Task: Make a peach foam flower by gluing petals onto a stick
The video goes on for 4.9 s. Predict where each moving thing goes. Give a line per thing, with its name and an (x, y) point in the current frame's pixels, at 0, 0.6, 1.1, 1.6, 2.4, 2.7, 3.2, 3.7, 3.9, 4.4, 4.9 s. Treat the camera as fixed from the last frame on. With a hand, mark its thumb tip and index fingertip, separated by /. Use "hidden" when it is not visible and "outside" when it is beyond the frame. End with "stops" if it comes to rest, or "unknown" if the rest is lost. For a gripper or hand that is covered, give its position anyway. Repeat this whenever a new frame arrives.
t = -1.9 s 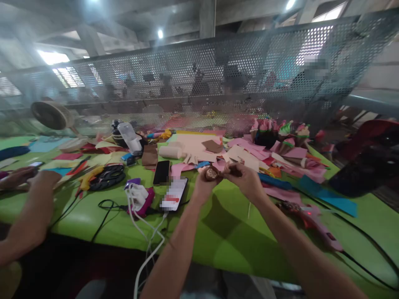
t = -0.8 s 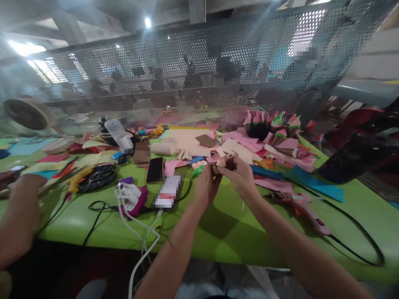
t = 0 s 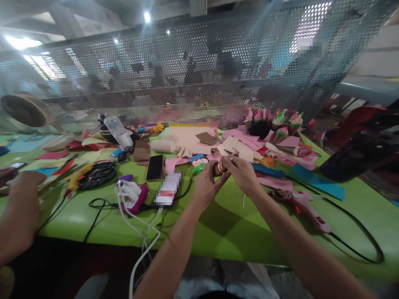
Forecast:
peach foam flower on a stick: (219, 169) (215, 158) (210, 161) (211, 162) (214, 164) stops
left hand: (228, 174)/(222, 166) (220, 167)/(218, 162) (215, 165)/(215, 162) (215, 166)/(213, 171) (217, 166)/(213, 174) (217, 166)/(215, 169) (215, 164)/(213, 174) (217, 166)/(218, 165) (216, 166)/(219, 161) (219, 168)/(220, 161) (216, 166)/(217, 160)
right hand: (221, 158)/(224, 171) (220, 160)/(217, 158) (216, 168)/(214, 164) (216, 170)/(214, 170) (219, 172)/(218, 175) (217, 173)/(215, 174) (219, 171)/(218, 176) (219, 170)/(214, 172) (217, 170)/(214, 173) (214, 170)/(211, 173) (216, 171)/(216, 173)

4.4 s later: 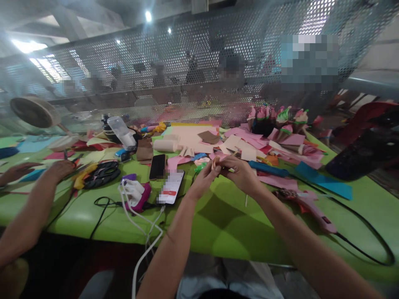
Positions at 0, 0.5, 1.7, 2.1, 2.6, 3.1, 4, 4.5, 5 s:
peach foam flower on a stick: (216, 163) (216, 162) (217, 165) (222, 169) (224, 173) (225, 176) (228, 173) (225, 176) (221, 174)
left hand: (222, 167)/(222, 159) (219, 165)/(220, 159) (221, 169)/(218, 162) (224, 175)/(219, 164) (227, 181)/(220, 166) (226, 185)/(221, 168) (225, 171)/(225, 161) (222, 174)/(224, 171) (215, 174)/(221, 169)
right hand: (216, 168)/(213, 172) (218, 169)/(218, 172) (222, 161)/(224, 164) (222, 169)/(223, 171) (226, 168)/(225, 170) (226, 169)/(222, 169) (228, 174)/(226, 174) (225, 170)/(225, 174) (221, 171)/(219, 172)

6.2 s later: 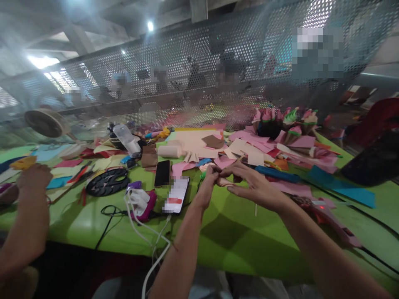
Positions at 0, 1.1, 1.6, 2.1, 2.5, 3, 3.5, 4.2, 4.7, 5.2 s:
peach foam flower on a stick: (220, 178) (224, 179) (228, 178) (228, 179) (227, 176) (225, 176) (227, 178) (229, 177) (227, 178) (232, 179)
left hand: (219, 175)/(218, 173) (224, 174)/(221, 175) (230, 188)/(228, 175) (232, 183)/(232, 177) (231, 175)/(230, 175) (228, 182)/(227, 174) (227, 176)/(229, 175) (232, 175)/(236, 171) (231, 181)/(234, 173) (229, 180)/(228, 176)
right hand: (227, 186)/(220, 179) (226, 182)/(223, 180) (234, 175)/(226, 174) (231, 180)/(223, 180) (232, 178)/(225, 179) (230, 185)/(229, 174) (228, 184)/(225, 181) (234, 185)/(221, 175) (233, 185)/(226, 167) (250, 183)/(248, 165)

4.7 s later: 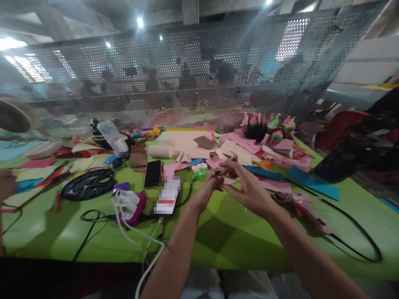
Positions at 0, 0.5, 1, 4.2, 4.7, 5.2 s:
peach foam flower on a stick: (220, 178) (225, 178) (224, 179) (228, 183) stops
pink hot glue gun: (304, 207) (304, 207) (302, 203) (252, 179) stops
left hand: (223, 180)/(226, 173) (222, 179)/(220, 175) (223, 178)/(222, 175) (225, 183)/(225, 182) stops
right hand: (226, 184)/(219, 167) (242, 182)/(240, 165) (304, 207)/(307, 206) (250, 189)/(253, 189) stops

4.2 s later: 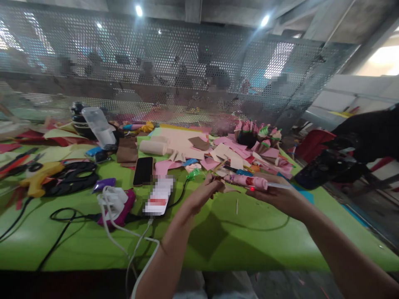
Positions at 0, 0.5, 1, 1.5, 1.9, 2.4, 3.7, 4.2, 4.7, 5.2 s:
pink hot glue gun: (249, 182) (250, 182) (250, 181) (257, 177) (274, 201) (288, 215) stops
left hand: (221, 185)/(220, 183) (221, 185)/(220, 184) (221, 186)/(220, 185) (220, 185)/(218, 184) (220, 181)/(218, 178) (219, 182)/(219, 176) (219, 186)/(220, 175) (221, 183)/(220, 176) (216, 178)/(217, 174) (217, 182)/(216, 173)
right hand: (246, 191)/(248, 192) (247, 191)/(247, 190) (245, 191)/(247, 190) (253, 188)/(250, 187) (272, 201)/(278, 214) (255, 194)/(252, 195) (232, 188)/(224, 183) (229, 186)/(218, 188) (225, 184)/(226, 188) (224, 187)/(223, 188)

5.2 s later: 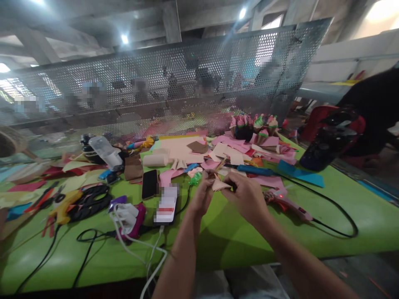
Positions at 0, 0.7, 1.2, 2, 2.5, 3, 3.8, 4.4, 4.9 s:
left hand: (215, 183)/(214, 175) (216, 184)/(216, 176) (216, 184)/(216, 176) (220, 185)/(220, 178) (221, 186)/(221, 177) (221, 183)/(220, 177) (220, 183)/(221, 176) (222, 185)/(220, 176) (223, 185)/(221, 176)
right hand: (223, 187)/(222, 187) (226, 185)/(225, 185) (227, 183)/(221, 181) (230, 176)/(228, 182) (225, 174)/(225, 178) (222, 176)/(222, 179) (227, 176)/(221, 178) stops

